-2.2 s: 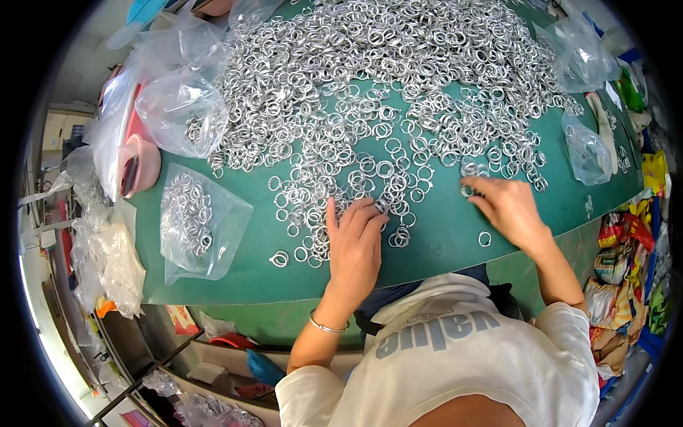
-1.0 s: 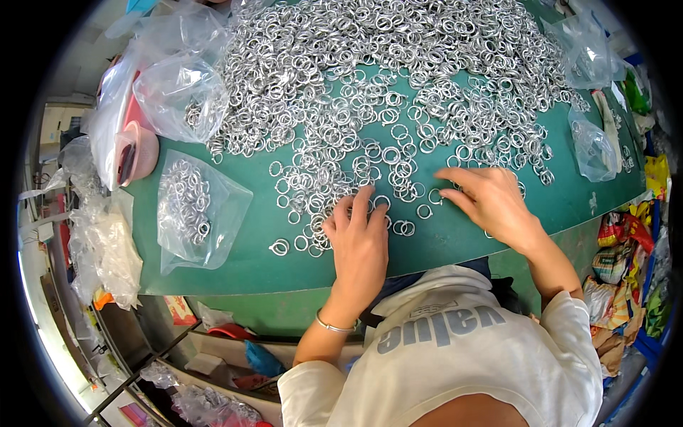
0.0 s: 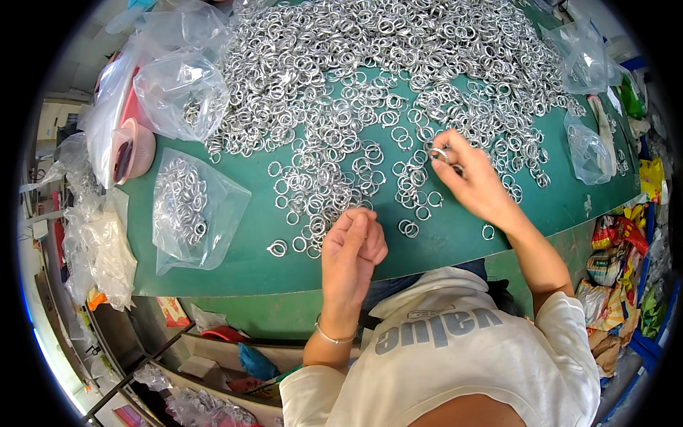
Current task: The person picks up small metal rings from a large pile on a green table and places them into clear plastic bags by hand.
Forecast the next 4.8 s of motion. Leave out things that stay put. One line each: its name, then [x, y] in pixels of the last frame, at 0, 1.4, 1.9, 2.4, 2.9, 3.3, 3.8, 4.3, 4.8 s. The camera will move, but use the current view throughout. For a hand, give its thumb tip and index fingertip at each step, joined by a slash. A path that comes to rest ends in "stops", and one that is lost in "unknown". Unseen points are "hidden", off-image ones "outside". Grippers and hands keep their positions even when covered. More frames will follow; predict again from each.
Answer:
large handful of metal rings: hidden hidden hidden [357, 179] [337, 172] [321, 166] [313, 159] [305, 153] hidden
small bunch of metal rings: [442, 157] [478, 165] [457, 155] [435, 146] [415, 139] [391, 117] [431, 127] [424, 128] [415, 130]
left hand: [361, 220]/[374, 206] [381, 167]/[376, 158] [326, 156]/[319, 151] [374, 180]/[363, 164] [347, 140]/[343, 134] [345, 163]/[344, 156] [344, 154]/[333, 136] [325, 149]/[323, 148] [351, 152]/[345, 130]
right hand: [437, 163]/[431, 147] [459, 144]/[465, 163] [432, 149]/[428, 142] [384, 164]/[382, 145] [410, 131]/[409, 135] [364, 117]/[368, 120] [405, 119]/[410, 121] [395, 124]/[407, 116] [409, 108]/[396, 111]

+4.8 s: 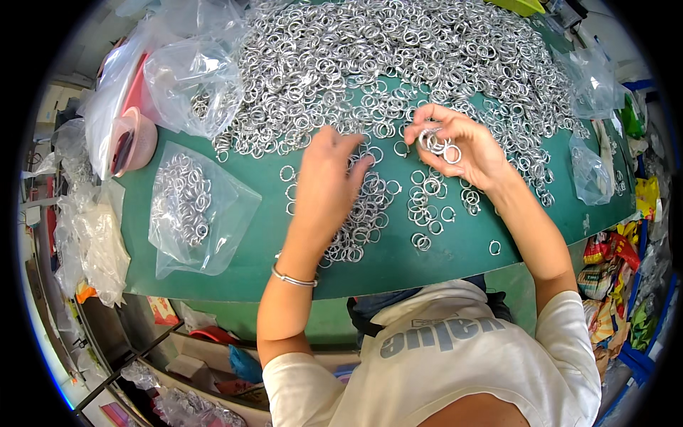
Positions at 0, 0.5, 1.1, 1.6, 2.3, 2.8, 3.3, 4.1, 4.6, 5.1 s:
large handful of metal rings: hidden hidden [340, 167] [356, 172] [379, 181] [299, 170] hidden hidden hidden [323, 246]
small bunch of metal rings: [439, 145] [437, 117] [465, 157] [464, 172] [397, 162] hidden hidden hidden hidden hidden
left hand: [367, 161]/[363, 137] [369, 150]/[367, 142] [346, 141]/[348, 146] [364, 159]/[376, 139] [365, 144]/[389, 146] [286, 135]/[297, 118] [343, 227]/[346, 219] [343, 237]/[337, 220] [343, 238]/[341, 219] [338, 232]/[339, 221]
right hand: [435, 122]/[420, 125] [407, 115]/[409, 120] [450, 164]/[455, 153] [449, 168]/[451, 169] [365, 160]/[356, 144] [370, 231]/[355, 212] [403, 201]/[385, 187] [403, 186]/[395, 175] [419, 180]/[406, 175] [408, 190]/[406, 183]

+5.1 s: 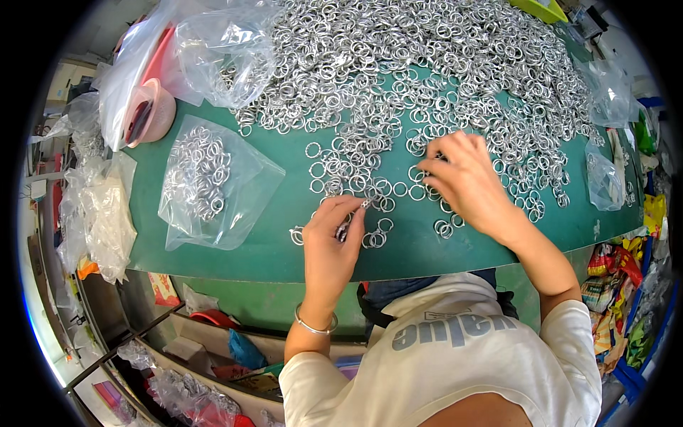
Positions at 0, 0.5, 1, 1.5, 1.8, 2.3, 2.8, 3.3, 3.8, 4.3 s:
large handful of metal rings: [345, 227] [344, 220] [320, 184] [322, 147] [314, 156] [290, 156] [301, 161] [299, 153] [300, 149] [297, 148]
left hand: [361, 214]/[363, 204] [362, 221]/[365, 210] [344, 174]/[350, 159] [344, 136]/[342, 138] [337, 139]/[345, 146] [281, 119]/[295, 128] [292, 115]/[309, 123] [276, 112]/[304, 124] [282, 112]/[310, 118] [277, 111]/[306, 117]
right hand: [433, 178]/[432, 171] [431, 178]/[434, 174] [384, 145]/[380, 123] [403, 137]/[409, 118] [415, 149]/[420, 139] [377, 177]/[373, 156] [364, 187]/[374, 178] [338, 216]/[332, 205] [349, 179]/[354, 192] [329, 256]/[328, 246]

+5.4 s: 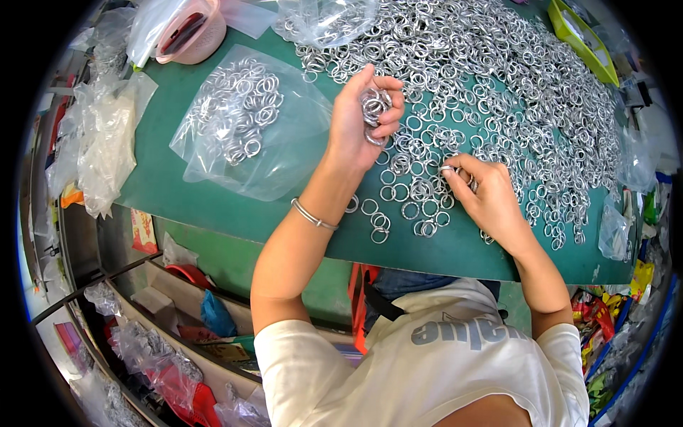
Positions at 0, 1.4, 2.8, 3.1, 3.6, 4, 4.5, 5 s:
large handful of metal rings: [375, 112] [443, 266] [427, 234] [450, 237] [458, 233] [465, 229] [472, 225] [505, 251]
small bunch of metal rings: [457, 174] hidden [535, 203] [553, 204] [557, 212] [560, 219] [563, 227] hidden
left hand: [367, 66]/[398, 82] [448, 234]/[462, 234] [440, 215]/[453, 202] [477, 229]/[481, 222] [456, 199]/[460, 188] [476, 212]/[479, 204] [495, 224]/[497, 226] [518, 226]/[523, 229]
right hand: [452, 172]/[447, 166] [463, 201]/[468, 193] [534, 201]/[530, 190] [554, 194]/[544, 195] [528, 211]/[533, 201] [502, 234]/[508, 223] [566, 229]/[560, 217] [561, 219]/[567, 208]

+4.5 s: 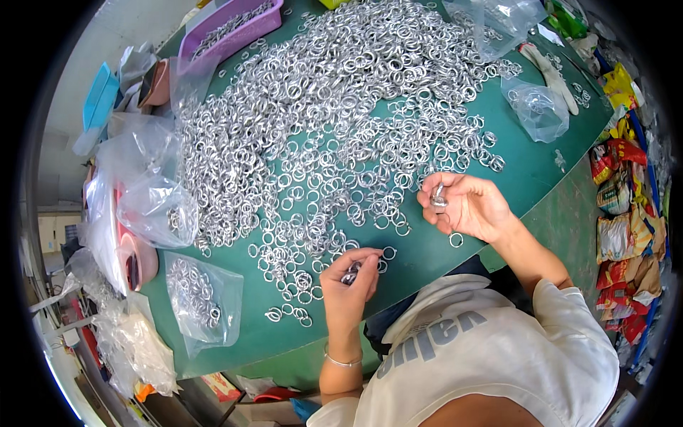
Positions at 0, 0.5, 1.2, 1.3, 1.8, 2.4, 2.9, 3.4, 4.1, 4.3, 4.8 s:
large handful of metal rings: [351, 274] [409, 261] [433, 248] [431, 244] [414, 249] [393, 249] [399, 204] [403, 159] [382, 209] [386, 220] [378, 228]
small bunch of metal rings: [439, 197] hidden hidden hidden hidden hidden hidden [497, 152] [468, 147] [481, 148] [472, 152]
left hand: [372, 256]/[380, 252] [406, 230]/[417, 224] [435, 219]/[441, 211] [433, 221]/[440, 214] [388, 216]/[417, 226] [413, 232]/[417, 226] [417, 182]/[423, 166] [424, 148]/[424, 145] [363, 168]/[381, 194] [373, 181]/[390, 195] [374, 192]/[391, 202]
right hand: [444, 195]/[425, 194] [442, 183]/[435, 170] [446, 159]/[450, 128] [434, 177]/[437, 135] [437, 248]/[417, 232] [470, 158]/[474, 154] [469, 164]/[470, 161] [498, 137]/[493, 140] [443, 148]/[447, 150] [464, 127]/[465, 143] [404, 178]/[405, 165]

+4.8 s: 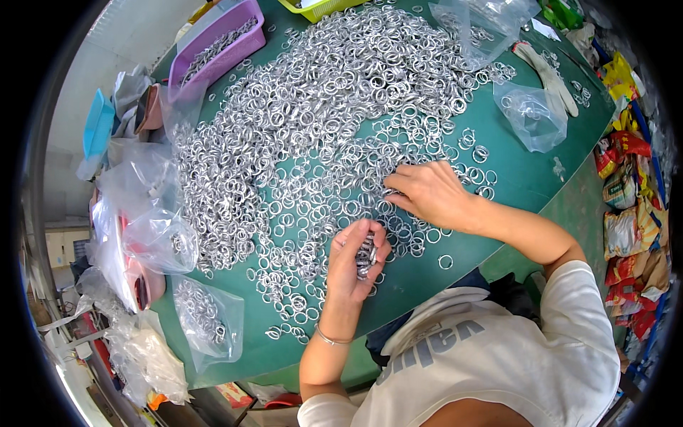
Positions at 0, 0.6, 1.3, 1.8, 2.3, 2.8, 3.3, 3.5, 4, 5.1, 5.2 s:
clear plastic bag with a few rings: [160, 241] [160, 241] [160, 241] [160, 241] [160, 241] [160, 241] [160, 241] [145, 248] [151, 243] [158, 257] [158, 257]
large handful of metal rings: [365, 254] [358, 254] [358, 252] [356, 251] [375, 263] [324, 245] [176, 257] [160, 256] hidden hidden hidden
small bunch of metal rings: [459, 173] [447, 179] [454, 192] [460, 202] [370, 258] hidden hidden hidden hidden hidden hidden
left hand: [360, 219]/[377, 227] [349, 221]/[366, 225] [348, 219]/[365, 225] [347, 218]/[363, 223] [359, 213]/[383, 215] [297, 219]/[309, 215] [159, 258]/[160, 248] [150, 267]/[148, 257] [141, 248]/[146, 235] [348, 240]/[338, 222] [364, 238]/[357, 218]
right hand: [393, 200]/[393, 187] [423, 155]/[431, 167] [428, 216]/[435, 207] [437, 169]/[444, 190] [366, 266]/[359, 253] [413, 208]/[394, 199] [395, 216]/[389, 218] [394, 217]/[390, 219] [396, 213]/[390, 214] [400, 292]/[376, 260] [412, 292]/[388, 267]

